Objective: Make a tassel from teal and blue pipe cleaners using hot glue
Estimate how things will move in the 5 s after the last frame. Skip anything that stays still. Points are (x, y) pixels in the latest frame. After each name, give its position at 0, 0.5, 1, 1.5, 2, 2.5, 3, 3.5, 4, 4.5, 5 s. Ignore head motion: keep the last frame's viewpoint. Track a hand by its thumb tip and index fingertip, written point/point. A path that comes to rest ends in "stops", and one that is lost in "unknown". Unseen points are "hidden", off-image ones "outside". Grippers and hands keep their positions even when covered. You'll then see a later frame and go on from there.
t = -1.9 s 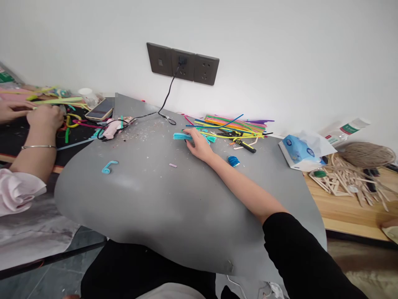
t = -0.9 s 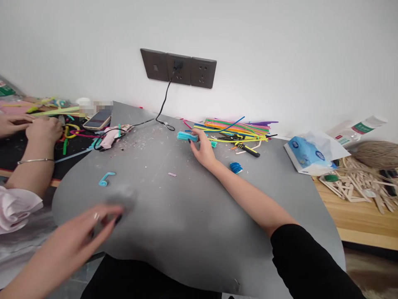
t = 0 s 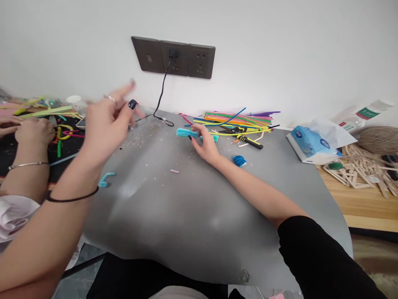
curled light blue pipe cleaner piece: (105, 179) (105, 179) (105, 179) (105, 179) (137, 157) (162, 140) (164, 132) hidden hidden hidden hidden
small pink scrap: (175, 171) (175, 171) (175, 171) (168, 169) (115, 177) hidden hidden hidden hidden hidden hidden
left hand: (142, 110)/(131, 84) (174, 161)/(174, 162) (149, 168)/(150, 166) (161, 170)/(163, 173) (113, 180)/(110, 182) (156, 137)/(157, 138) (190, 121)/(191, 129) (188, 124)/(186, 126) (189, 128)/(188, 128) stops
right hand: (192, 137)/(190, 127) (194, 135)/(193, 125) (195, 135)/(194, 125) (195, 135)/(195, 125) (195, 135)/(194, 125) (196, 135)/(194, 125) (198, 133)/(197, 125) (193, 130)/(195, 127) (197, 127)/(198, 127) stops

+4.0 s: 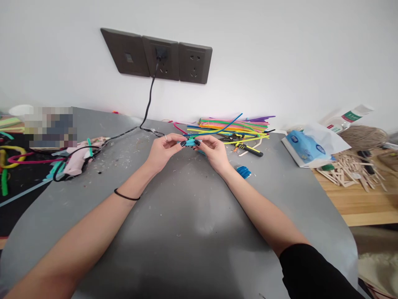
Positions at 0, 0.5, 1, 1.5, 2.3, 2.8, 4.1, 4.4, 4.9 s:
left hand: (187, 144)/(184, 142) (189, 144)/(187, 142) (190, 146)/(188, 143) (191, 146)/(188, 144) (182, 134)/(184, 138) (184, 136)/(183, 133) (184, 143)/(185, 145) (181, 142)/(182, 143) (170, 128)/(167, 139)
right hand: (197, 142)/(194, 139) (196, 142)/(195, 139) (196, 142)/(196, 140) (196, 141)/(198, 141) (194, 139)/(193, 134) (197, 135)/(195, 133) (189, 145)/(191, 139) stops

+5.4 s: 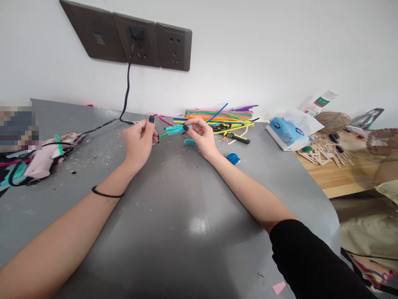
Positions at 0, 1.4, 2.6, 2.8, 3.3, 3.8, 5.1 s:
left hand: (155, 118)/(154, 132) (172, 129)/(169, 129) (175, 133)/(173, 129) (174, 130)/(171, 128) (173, 130)/(172, 128) (173, 127)/(171, 130) (173, 128)/(169, 128)

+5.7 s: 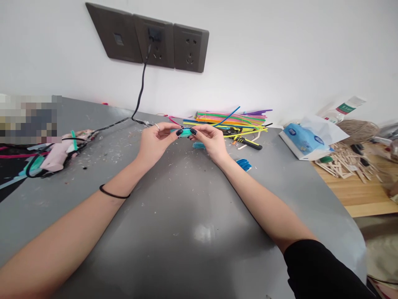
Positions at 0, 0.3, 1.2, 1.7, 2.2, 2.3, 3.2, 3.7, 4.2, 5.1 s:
teal and light blue pipe cleaner bundle: (185, 132) (178, 129) (160, 124) (165, 126) (168, 131) (167, 132) (164, 131) (165, 133) (166, 135) (175, 138)
long dark blue pipe cleaner: (217, 124) (217, 123) (209, 135) (205, 132) (204, 133) (204, 132) (199, 135) (197, 136) (197, 136) (207, 142)
left hand: (185, 132)/(181, 130) (181, 130)/(173, 130) (164, 114)/(167, 122) (170, 124)/(168, 123) (170, 118)/(171, 131) (169, 117)/(172, 130) (166, 114)/(167, 131) (166, 116)/(168, 131) (167, 122)/(169, 131) (180, 128)/(176, 139)
right hand: (191, 131)/(190, 130) (210, 124)/(204, 118) (203, 134)/(200, 135) (204, 133)/(198, 134) (200, 130)/(193, 132) (200, 131)/(193, 133) (197, 133)/(191, 135) (197, 133)/(191, 136) (197, 133)/(190, 135) (189, 137)/(184, 135)

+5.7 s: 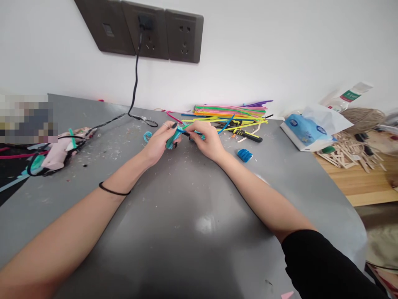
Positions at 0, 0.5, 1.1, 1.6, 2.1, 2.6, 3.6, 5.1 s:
teal and light blue pipe cleaner bundle: (174, 137) (173, 138) (174, 141) (175, 140) (174, 138) (172, 133) (170, 131) (171, 128)
left hand: (180, 128)/(176, 131) (179, 130)/(173, 130) (181, 135)/(174, 134) (183, 132)/(174, 127) (183, 126)/(178, 128) (187, 131)/(183, 125) stops
right hand: (186, 130)/(183, 136) (183, 132)/(183, 138) (181, 135)/(181, 133) (183, 135)/(177, 131) (182, 135)/(178, 133) (185, 133)/(180, 129) stops

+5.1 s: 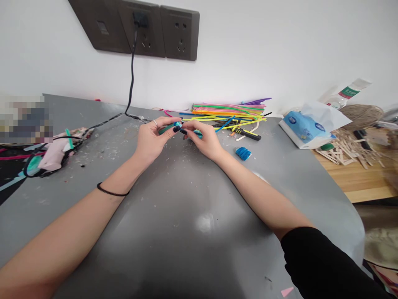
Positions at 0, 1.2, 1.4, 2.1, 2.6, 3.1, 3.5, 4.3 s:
teal and light blue pipe cleaner bundle: (169, 127) (175, 127) (175, 126) (173, 135) (175, 137) (174, 136) stops

